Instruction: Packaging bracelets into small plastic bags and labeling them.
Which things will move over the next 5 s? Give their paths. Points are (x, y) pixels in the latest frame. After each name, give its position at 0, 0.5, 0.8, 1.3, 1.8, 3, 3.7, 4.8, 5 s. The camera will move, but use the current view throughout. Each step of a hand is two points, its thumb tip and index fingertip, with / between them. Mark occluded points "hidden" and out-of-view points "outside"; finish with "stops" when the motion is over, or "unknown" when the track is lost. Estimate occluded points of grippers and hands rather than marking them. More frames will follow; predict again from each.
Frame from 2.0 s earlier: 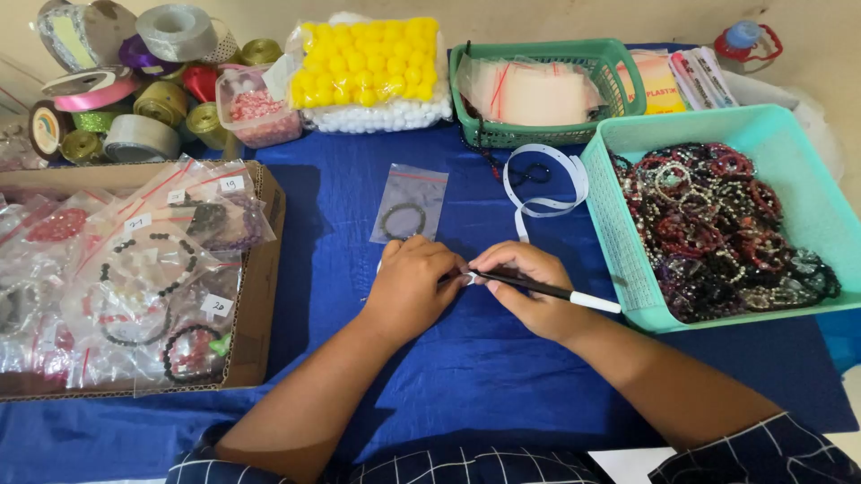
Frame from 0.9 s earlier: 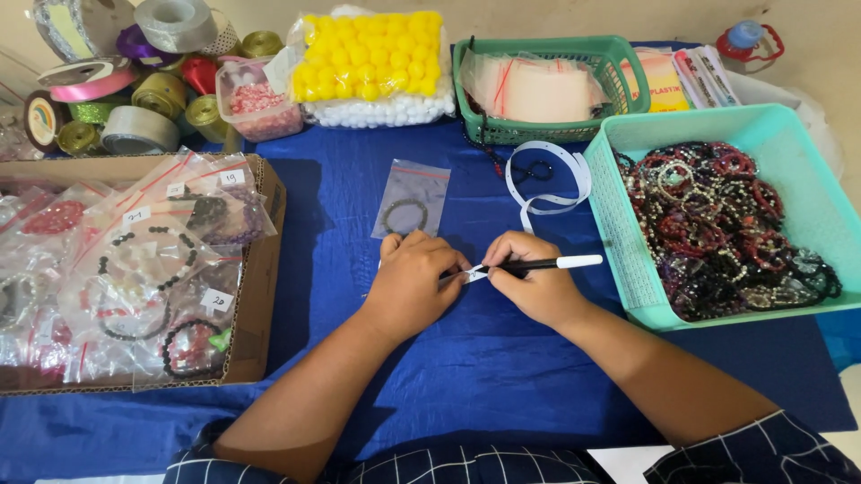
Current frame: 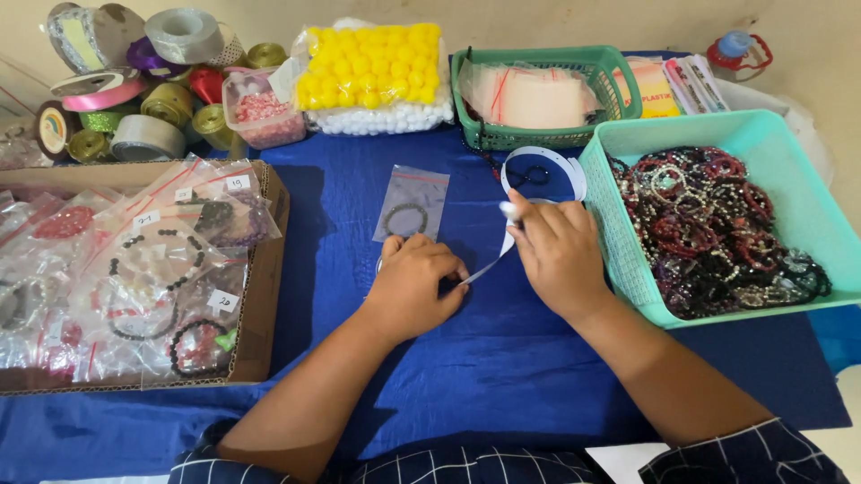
black marker with white cap: (514, 216) (495, 195) (451, 185) (401, 146) (393, 150) stops
white label roll with trailing strip: (467, 280) (459, 280) (456, 283) (461, 273) (455, 252) (456, 252) (464, 231) (417, 269) (416, 269)
small white number sticker: (471, 278) (468, 279) (466, 282) (468, 270) (456, 252) (465, 252) (437, 263) (415, 196) (415, 195)
left hand: (463, 292)/(458, 285) (453, 290)/(452, 283) (452, 290)/(451, 284) (455, 280)/(449, 272) (456, 259)/(449, 243) (443, 261)/(468, 242) (448, 263)/(452, 243) (407, 234)/(403, 219) (407, 234)/(405, 220)
right hand: (511, 231)/(509, 195) (530, 219)/(519, 195) (489, 208)/(486, 200) (425, 156)/(423, 150) (467, 269)/(467, 258) (471, 255)/(474, 246) (446, 266)/(453, 260) (421, 210)/(423, 199) (433, 198)/(429, 182)

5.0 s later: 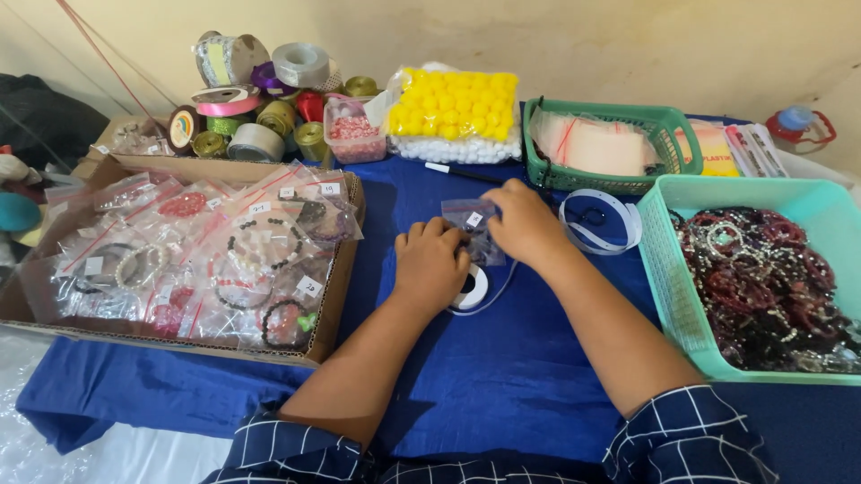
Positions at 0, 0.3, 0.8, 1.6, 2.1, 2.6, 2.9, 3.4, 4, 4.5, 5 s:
white label roll with trailing strip: (468, 286) (469, 287) (468, 287) (465, 286) (458, 304) (461, 298) (469, 289) (474, 280) (460, 258) (447, 210) (428, 206)
small zip bag with dark green bracelet: (472, 230) (475, 231) (475, 229) (476, 198) (294, 204) (322, 196) (342, 191) stops
small white number sticker: (474, 219) (475, 219) (476, 215) (487, 173) (308, 184) (334, 179) (350, 175) stops
left hand: (464, 253)/(463, 241) (464, 253)/(463, 238) (463, 254)/(465, 240) (457, 254)/(451, 242) (472, 259)/(464, 229) (464, 263)/(456, 243) (462, 254)/(452, 241) (514, 309)/(478, 238) (465, 279)/(454, 239) (443, 232)/(438, 211) (504, 242)/(521, 212)
right hand: (490, 224)/(488, 209) (481, 227)/(500, 223) (474, 220)/(485, 193) (486, 176)/(491, 165) (318, 179)/(311, 155) (346, 181)/(339, 150) (388, 192)/(381, 167) (543, 253)/(514, 225) (535, 230)/(529, 228) (492, 218)/(475, 204) (562, 136)/(561, 133)

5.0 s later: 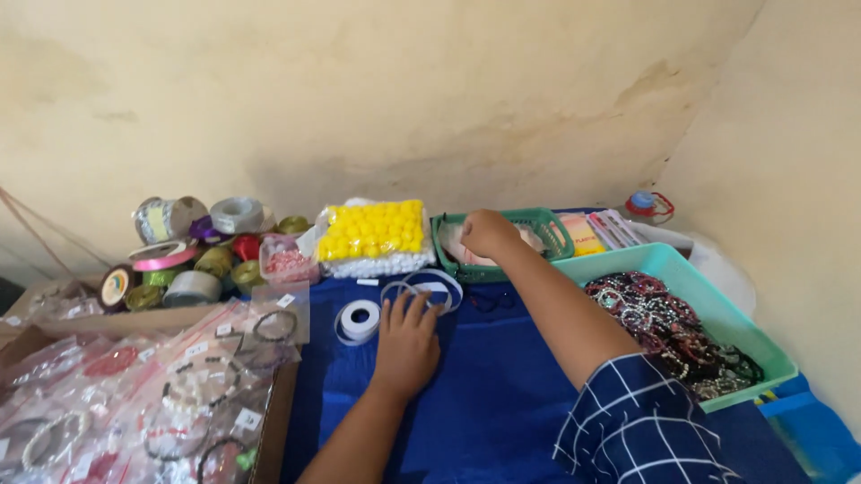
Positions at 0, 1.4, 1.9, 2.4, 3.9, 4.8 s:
small clear zip bag: hidden hidden (472, 248) (431, 335) (444, 351) (441, 361)
left hand: (430, 334)/(439, 306) (436, 337)/(438, 309) (444, 342)/(439, 322) (441, 361)/(437, 360) (424, 360)/(416, 317) (425, 349)/(424, 359)
right hand: (466, 237)/(465, 234) (485, 235)/(493, 237) (468, 264)/(478, 259) (443, 369)/(453, 363) (462, 345)/(458, 338) (462, 340)/(463, 341)

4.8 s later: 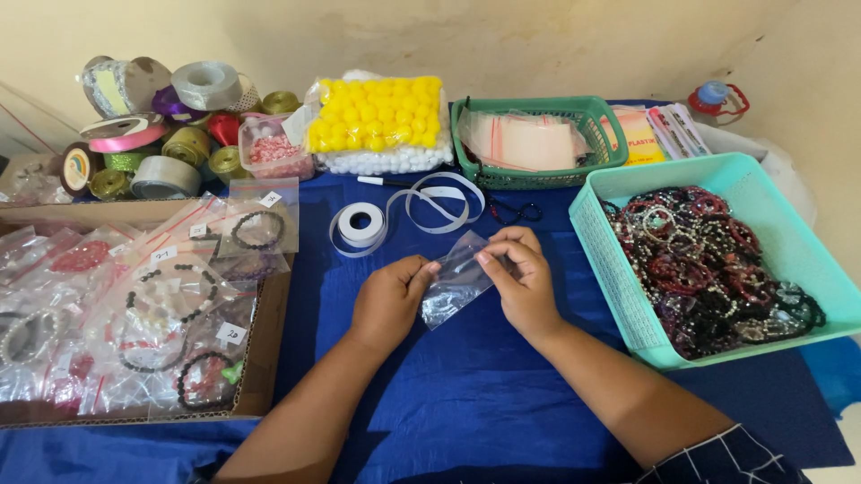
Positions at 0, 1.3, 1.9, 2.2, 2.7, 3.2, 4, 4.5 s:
black beaded bracelet: hidden hidden hidden (647, 230) (666, 211) (680, 198) (606, 190) (479, 241)
short red bead strand: hidden hidden hidden hidden hidden hidden (715, 284) (604, 273)
tiny red bead piece: hidden hidden hidden hidden hidden hidden (583, 246) (471, 288)
left hand: (437, 266)/(436, 276) (454, 286)/(443, 250) (451, 286)/(442, 249) (450, 288)/(440, 253) (449, 287)/(441, 253) (449, 288)/(440, 254) (452, 296)/(437, 240) (478, 310)/(463, 273)
right hand: (480, 259)/(481, 259) (507, 259)/(519, 251) (625, 254)/(644, 250) (633, 244)/(641, 239) (676, 191)/(674, 196) (696, 181)/(675, 177) (624, 180)/(595, 158) (483, 244)/(472, 218)

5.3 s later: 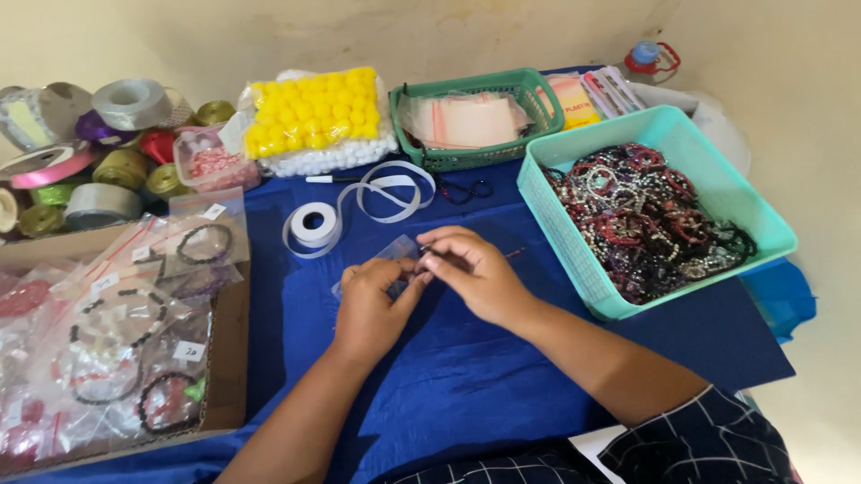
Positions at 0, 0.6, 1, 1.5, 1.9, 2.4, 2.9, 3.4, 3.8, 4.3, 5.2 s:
small clear zip bag: (382, 266) (387, 258) (386, 261) (381, 258) (384, 257) (383, 254) (392, 290) (384, 269) (388, 262) (387, 254) (399, 260)
black beaded bracelet: (421, 258) (415, 268) (417, 275) (417, 275) (418, 275) (417, 268) (390, 256) (419, 238) (420, 226) (408, 235) (403, 254)
left hand: (427, 280)/(420, 273) (414, 284)/(410, 268) (400, 284)/(418, 272) (412, 277)/(406, 284) (410, 276)/(405, 284) (405, 269)/(408, 270) (396, 259)/(405, 250) (407, 288)/(363, 230) (397, 286)/(366, 228) (395, 279)/(367, 218) (396, 284)/(385, 226)
right hand: (432, 261)/(425, 262) (416, 293)/(414, 271) (458, 257)/(452, 251) (443, 281)/(446, 277) (460, 255)/(465, 251) (459, 248)/(454, 215) (427, 258)/(418, 220) (427, 232)/(424, 221) (434, 220)/(427, 212) (426, 232)/(416, 219) (415, 247)/(407, 235)

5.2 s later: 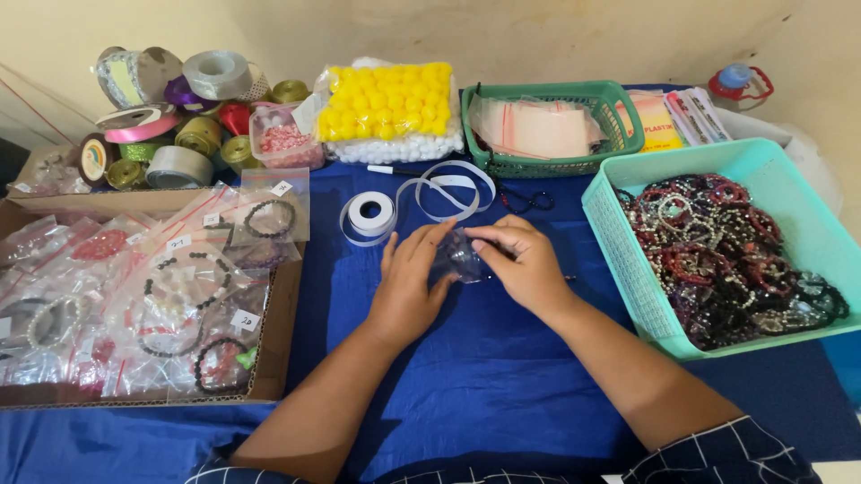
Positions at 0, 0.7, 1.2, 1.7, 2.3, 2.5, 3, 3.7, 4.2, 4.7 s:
small clear zip bag: (459, 257) (462, 253) (449, 260) (465, 269) (471, 293) (467, 294) (465, 297) (458, 281) (418, 255) (435, 258)
black beaded bracelet: (463, 251) (462, 252) (445, 263) (457, 281) (470, 306) (467, 308) (465, 312) (460, 294) (419, 271) (431, 265)
left hand: (453, 281)/(452, 222) (460, 277)/(448, 218) (464, 280)/(440, 213) (477, 296)/(470, 245) (453, 261)/(458, 260) (450, 259)/(456, 258) (451, 263)/(454, 263) (431, 245)/(442, 246) (389, 230)/(398, 218) (444, 251)/(439, 218)
right hand: (476, 246)/(469, 233) (485, 240)/(486, 228) (468, 254)/(469, 250) (488, 236)/(481, 235) (470, 255)/(470, 239) (467, 259)/(468, 233) (463, 263)/(469, 238) (482, 240)/(504, 220) (440, 298)/(434, 268) (477, 270)/(476, 238)

